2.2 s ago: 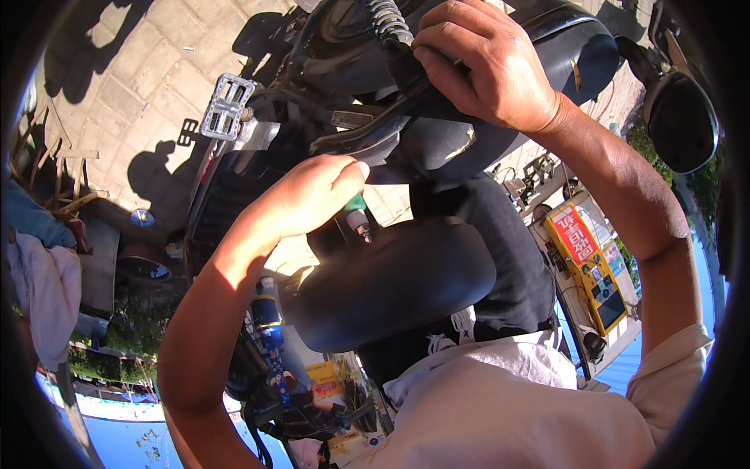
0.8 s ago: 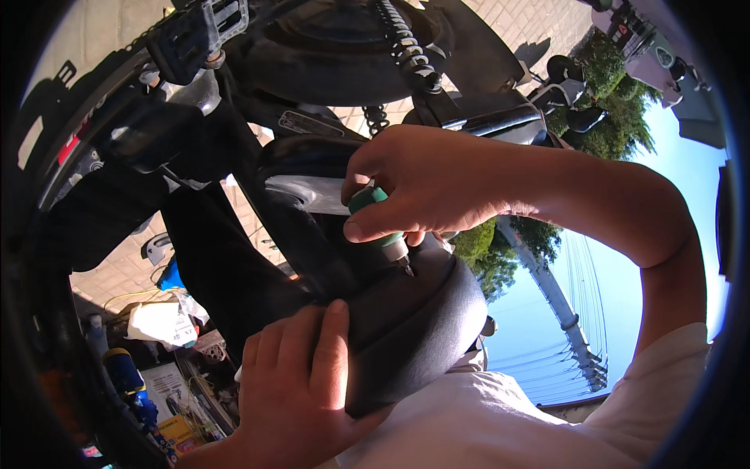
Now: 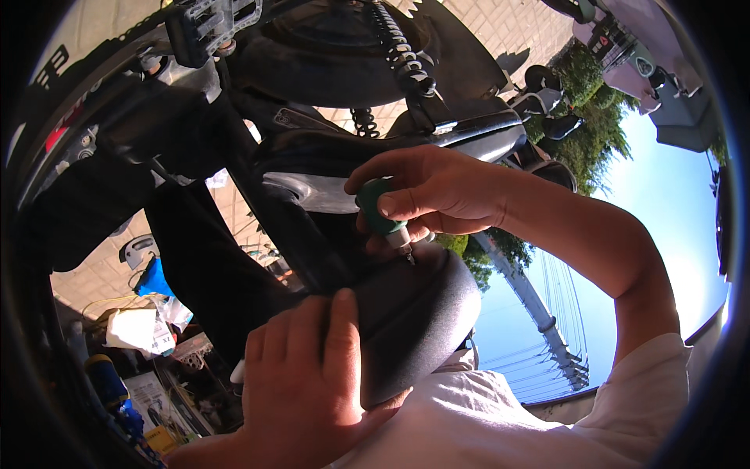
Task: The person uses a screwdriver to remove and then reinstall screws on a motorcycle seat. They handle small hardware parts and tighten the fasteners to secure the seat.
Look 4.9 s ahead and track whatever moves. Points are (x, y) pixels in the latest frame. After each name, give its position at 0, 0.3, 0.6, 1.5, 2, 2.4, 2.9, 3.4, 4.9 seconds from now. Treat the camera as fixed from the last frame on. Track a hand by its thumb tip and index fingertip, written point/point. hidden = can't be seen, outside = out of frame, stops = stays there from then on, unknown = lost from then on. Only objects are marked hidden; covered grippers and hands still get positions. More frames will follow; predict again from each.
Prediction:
green stubby screwdriver: (384, 215) (383, 211) (380, 216) (380, 213) (381, 205) (381, 210) (393, 200) (395, 189) (241, 315)
left hand: (382, 387)/(346, 293) (390, 389)/(345, 291) (394, 390)/(346, 292) (335, 421)/(231, 358) (327, 427)/(230, 353) (327, 425)/(226, 355) (332, 422)/(236, 348) (328, 415)/(238, 343) (256, 353)/(274, 327)
right hand: (377, 209)/(348, 192) (367, 220)/(353, 193) (372, 214)/(353, 192) (373, 196)/(348, 186) (376, 205)/(355, 180) (383, 190)/(352, 178) (383, 190)/(368, 169) (381, 188)/(366, 164) (224, 328)/(220, 292)

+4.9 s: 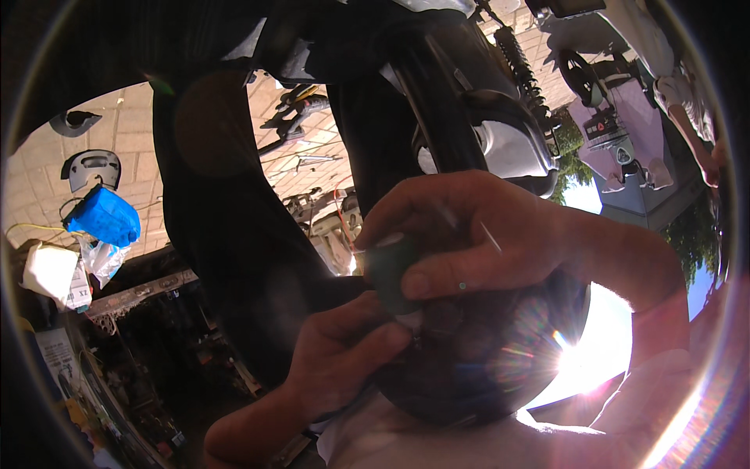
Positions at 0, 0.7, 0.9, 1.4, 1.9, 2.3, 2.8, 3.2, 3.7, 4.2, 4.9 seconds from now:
green stubby screwdriver: (395, 281) (396, 287) (396, 287) (398, 282) (400, 280) (397, 293) (401, 294) (395, 299) (400, 305) (381, 296) (384, 289)
right hand: (410, 298)/(363, 242) (415, 304)/(360, 246) (417, 302)/(362, 245) (411, 298)/(364, 244) (404, 310)/(371, 247) (418, 309)/(352, 257) (430, 302)/(353, 268) (413, 311)/(346, 262) (384, 302)/(356, 258) (385, 301)/(343, 265) (390, 308)/(358, 263)

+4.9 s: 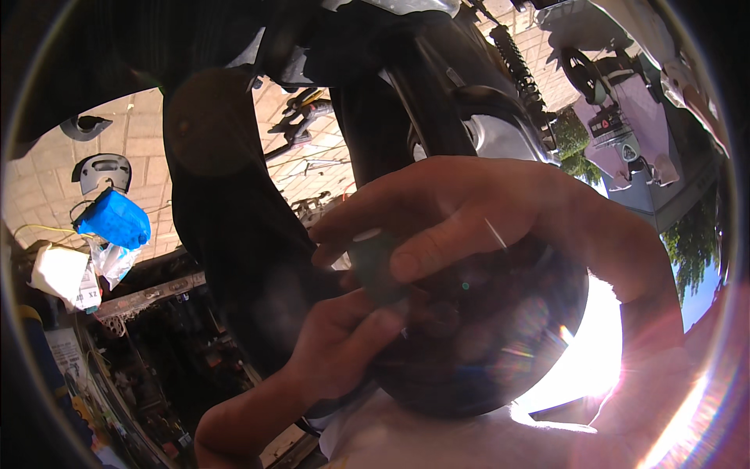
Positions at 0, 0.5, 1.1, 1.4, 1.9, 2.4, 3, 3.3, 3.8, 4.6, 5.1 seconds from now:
green stubby screwdriver: (379, 274) (376, 276) (384, 284) (388, 291) (401, 289) (374, 263) (394, 274) (390, 270) (389, 272) (377, 277) (379, 278)
left hand: (394, 312)/(421, 302) (392, 317)/(421, 306) (400, 315)/(426, 309) (388, 307)/(418, 309) (392, 302)/(410, 290) (409, 256)/(384, 224) (398, 235)/(407, 222) (406, 283)/(398, 266) (397, 319)/(420, 301) (384, 311)/(413, 297) (378, 310)/(416, 304)
right hand: (380, 287)/(354, 250) (378, 277)/(356, 247) (370, 279)/(358, 258) (362, 290)/(352, 255) (368, 267)/(397, 244) (444, 210)/(411, 184) (500, 207)/(450, 164) (417, 273)/(346, 268) (411, 278)/(349, 262) (380, 277)/(337, 252) (397, 281)/(349, 261)

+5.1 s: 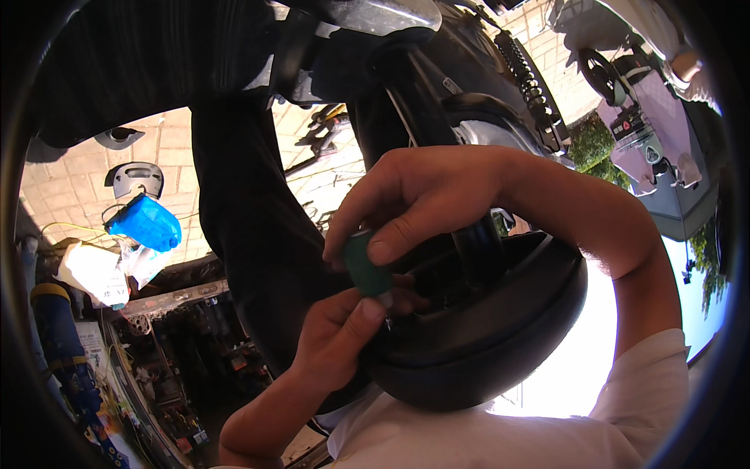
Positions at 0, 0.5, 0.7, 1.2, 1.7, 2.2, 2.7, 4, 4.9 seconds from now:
green stubby screwdriver: (368, 270) (363, 273) (369, 270) (379, 268) (681, 229) (413, 245) (420, 194) (452, 220) (458, 221)
left hand: (368, 301)/(410, 300) (429, 410)/(375, 324) (431, 405)/(379, 323) (431, 400)/(379, 325) (340, 234)/(364, 218) (378, 240)/(400, 217) (425, 221)/(443, 188) (452, 248)/(483, 232) (446, 240)/(479, 215)
right hand: (370, 267)/(341, 254) (363, 273)/(351, 251) (366, 273)/(346, 243) (364, 281)/(369, 257) (684, 262)/(677, 204) (417, 254)/(416, 236) (417, 203)/(426, 178) (429, 209)/(464, 212) (460, 217)/(470, 217)

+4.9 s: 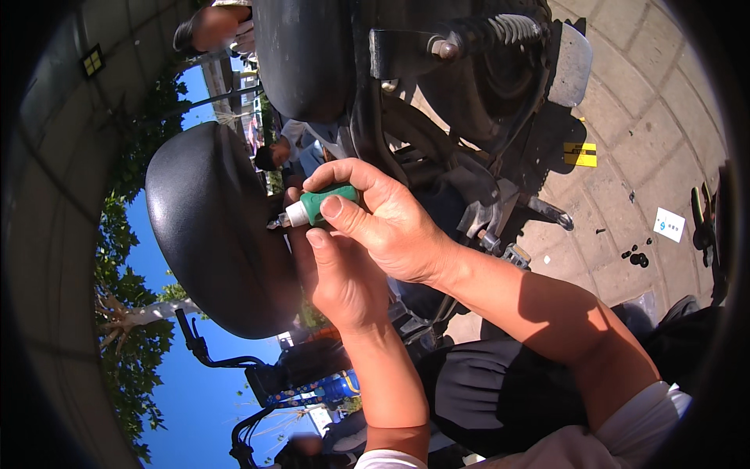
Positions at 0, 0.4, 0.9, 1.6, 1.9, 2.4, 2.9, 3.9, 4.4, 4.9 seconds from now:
green stubby screwdriver: (316, 206) (321, 210) (313, 215) (321, 212) (315, 220) (322, 217) (322, 221) (303, 216) (297, 208) (297, 217)
left hand: (305, 242)/(302, 192) (298, 376)/(275, 338) (268, 329)/(221, 324) (271, 329)/(222, 327) (270, 331)/(222, 328) (273, 332)/(224, 328) (271, 330)/(223, 326) (253, 324)/(217, 323) (268, 322)/(210, 317) (262, 321)/(222, 322)
right hand: (322, 193)/(308, 191) (319, 203)/(305, 199) (310, 205)/(302, 195) (318, 222)/(305, 202) (311, 201)/(308, 218) (316, 234)/(306, 203) (307, 255)/(302, 194) (290, 204)/(288, 201) (287, 209)/(291, 194) (289, 184)/(292, 213)

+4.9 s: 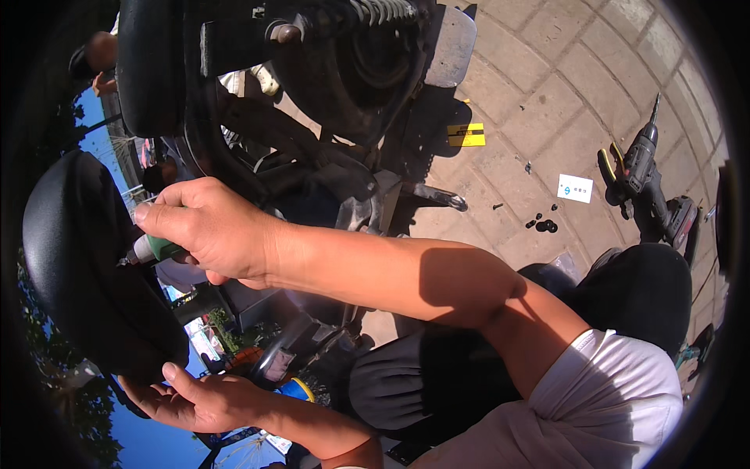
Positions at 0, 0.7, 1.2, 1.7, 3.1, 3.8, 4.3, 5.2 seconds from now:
green stubby screwdriver: (154, 247) (164, 241) (314, 229) (593, 192) (591, 222) stops
right hand: (140, 211)/(151, 243) (150, 234)/(156, 240) (302, 256)/(308, 232) (597, 205)/(596, 189) (550, 228)/(550, 219) (547, 232)/(549, 225) (535, 221)/(537, 214) (526, 157)/(531, 153)

